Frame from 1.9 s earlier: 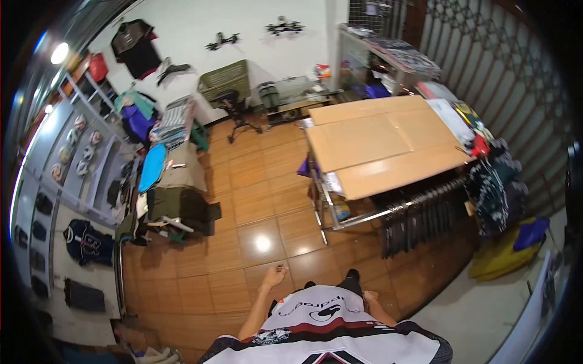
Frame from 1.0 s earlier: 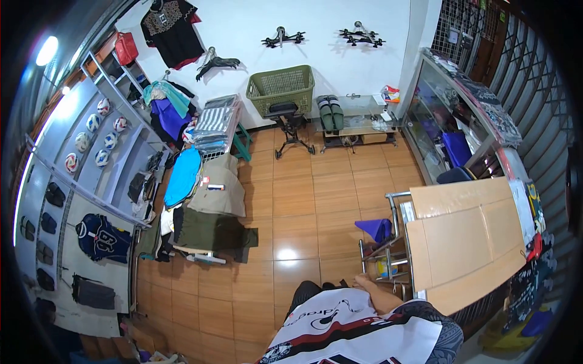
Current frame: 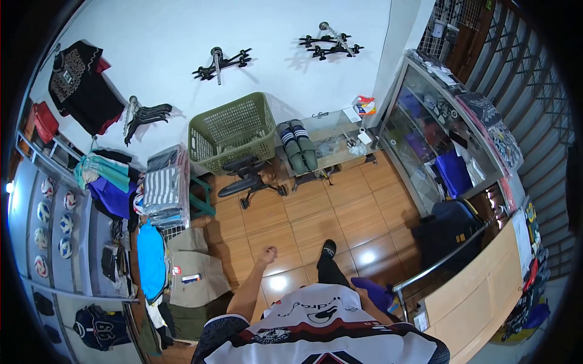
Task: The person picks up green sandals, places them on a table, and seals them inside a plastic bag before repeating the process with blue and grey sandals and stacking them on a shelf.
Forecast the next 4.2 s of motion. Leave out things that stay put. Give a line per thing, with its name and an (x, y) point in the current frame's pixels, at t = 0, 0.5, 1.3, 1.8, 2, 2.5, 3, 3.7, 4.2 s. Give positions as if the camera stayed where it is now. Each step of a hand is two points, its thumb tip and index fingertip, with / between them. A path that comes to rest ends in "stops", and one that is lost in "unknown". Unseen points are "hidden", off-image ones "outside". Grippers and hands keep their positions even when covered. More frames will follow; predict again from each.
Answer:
pair of green sandals: (303, 162) (303, 162) (303, 162) (303, 162) (303, 162) (337, 149) (444, 173) (498, 215) (512, 262)
left hand: (276, 246)/(277, 248) (292, 221)/(291, 225) (305, 153)/(308, 156) (301, 160)/(302, 161) (300, 160)/(300, 162) (336, 145)/(333, 147) (445, 157)/(443, 162) (510, 209)/(506, 210) (522, 263)/(518, 261)
right hand: (354, 287)/(353, 288) (371, 228)/(370, 231) (374, 214)/(372, 218) (371, 206)/(371, 211) (371, 202)/(371, 207) (391, 192)/(389, 196) (463, 194)/(465, 197) (496, 228)/(499, 238) (478, 290)/(474, 305)

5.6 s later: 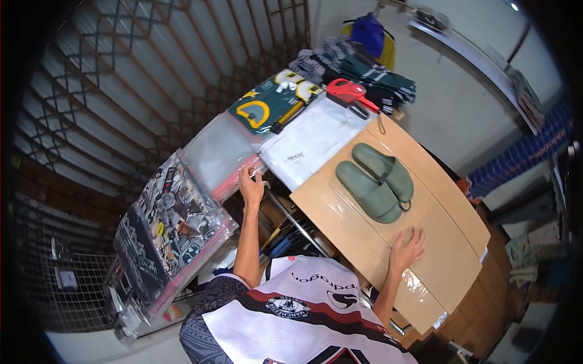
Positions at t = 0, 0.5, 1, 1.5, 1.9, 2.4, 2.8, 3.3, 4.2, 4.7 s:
clear plastic zip bag: (223, 155) (223, 155) (220, 152) (298, 161) (411, 235) (439, 276) (464, 288) (485, 301) (471, 295) (470, 292)
left hand: (258, 172)/(253, 166) (237, 172)/(231, 167) (226, 165)/(224, 166) (315, 166)/(312, 164) (428, 263)/(432, 258) (445, 308)/(455, 304) (444, 320)/(455, 318) (476, 282)/(481, 281) (489, 270)/(489, 262) (486, 260)/(485, 257)

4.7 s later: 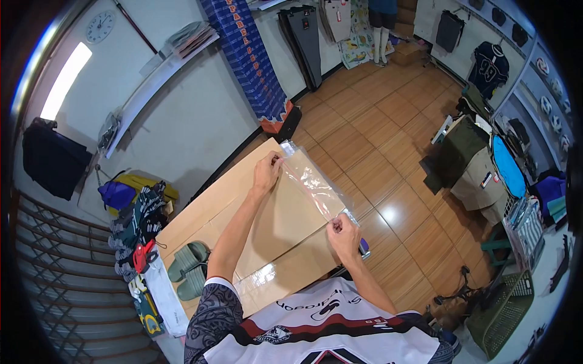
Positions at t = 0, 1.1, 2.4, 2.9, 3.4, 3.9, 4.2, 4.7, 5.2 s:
pair of green sandals: (189, 269) (189, 269) (217, 256) (228, 247) (228, 249) (257, 228) (283, 208) (295, 199) (300, 194)
clear plastic zip bag: (314, 185) (274, 219) (261, 226) (261, 228) (263, 229) (265, 229) (282, 213) (287, 206) (290, 204)
left hand: (281, 160)/(279, 159) (198, 238)/(196, 231) (211, 265)/(208, 262) (228, 256)/(222, 248) (223, 281)/(204, 258) (245, 263)/(227, 240) (266, 246)/(249, 223) (272, 240)/(256, 223) (247, 250)/(240, 244)
right hand: (331, 222)/(336, 223) (259, 270)/(264, 265) (230, 234)/(235, 231) (230, 237)/(235, 236) (233, 241)/(236, 239) (232, 248)/(235, 244) (288, 255)/(291, 251) (352, 208)/(354, 206) (327, 162)/(328, 170)

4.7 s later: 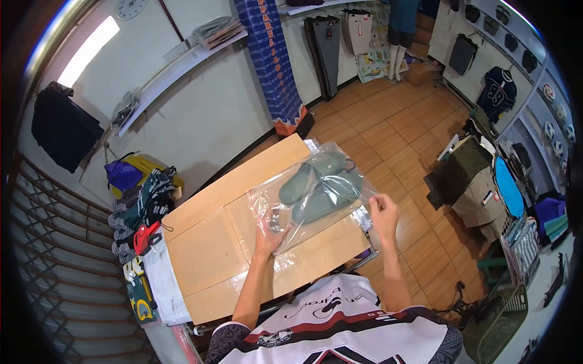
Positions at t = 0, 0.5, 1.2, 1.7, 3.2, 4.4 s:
pair of green sandals: (321, 187) (320, 187) (394, 136) (353, 151) (294, 213) (294, 213)
clear plastic zip bag: (312, 194) (310, 196) (384, 146) (342, 168) (295, 228) (300, 233)
left hand: (293, 226)/(278, 209) (264, 235)/(258, 229) (263, 233)/(259, 228) (253, 235)/(252, 230) (263, 282)/(261, 276) (275, 291)/(271, 288)
right hand: (373, 200)/(374, 199) (348, 160)/(349, 167) (427, 109)/(425, 117) (384, 103)/(384, 110) (348, 263)/(347, 267) (360, 260)/(359, 264)

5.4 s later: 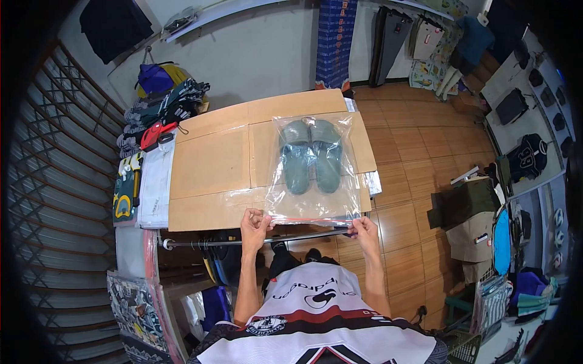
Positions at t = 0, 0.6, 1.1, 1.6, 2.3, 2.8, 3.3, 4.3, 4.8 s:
left hand: (268, 215)/(261, 213) (270, 217)/(262, 213) (273, 216)/(264, 211) (278, 217)/(275, 212) (282, 218)/(279, 214) (288, 218)/(287, 213) (291, 219)/(290, 213) (297, 219)/(294, 212) (300, 219)/(295, 212)
right hand: (354, 219)/(352, 224) (350, 219)/(347, 223) (349, 219)/(346, 223) (344, 218)/(341, 223) (339, 219)/(335, 224) (334, 220)/(332, 224) (330, 219)/(327, 223) (326, 219)/(322, 223) (322, 219)/(319, 224)

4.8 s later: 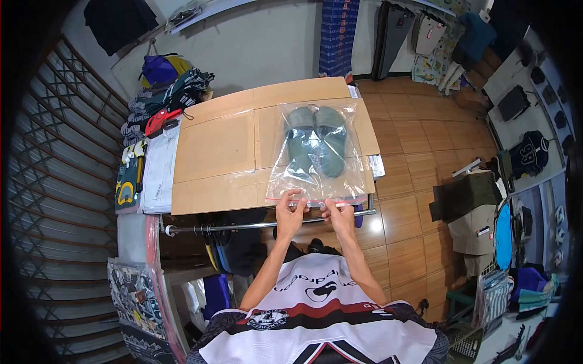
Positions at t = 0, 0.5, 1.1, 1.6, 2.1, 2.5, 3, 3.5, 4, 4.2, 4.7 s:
pair of green sandals: (316, 142) (316, 142) (316, 142) (324, 140) (431, 162) (465, 155) (445, 92) (386, 48) (339, 24) (323, 24) (288, 14)
clear plastic zip bag: (317, 154) (315, 154) (311, 148) (323, 143) (437, 164) (472, 155) (449, 88) (391, 42) (345, 18) (330, 17) (293, 8)
left hand: (305, 198)/(300, 191) (270, 199)/(262, 193) (262, 169)/(255, 159) (299, 156)/(289, 145) (416, 179)/(411, 174) (455, 166)/(449, 154) (437, 98)/(429, 90) (388, 53)/(378, 49) (347, 28)/(336, 28) (333, 28)/(324, 29) (294, 15)/(286, 16)
right hand: (327, 199)/(324, 204) (360, 201)/(356, 206) (359, 177)/(363, 175) (343, 170)/(347, 166) (450, 197)/(451, 189) (477, 189)/(479, 181) (463, 111)/(462, 107) (409, 58)/(405, 54) (361, 22)/(355, 21) (345, 20)/(339, 19) (308, 11)/(304, 11)

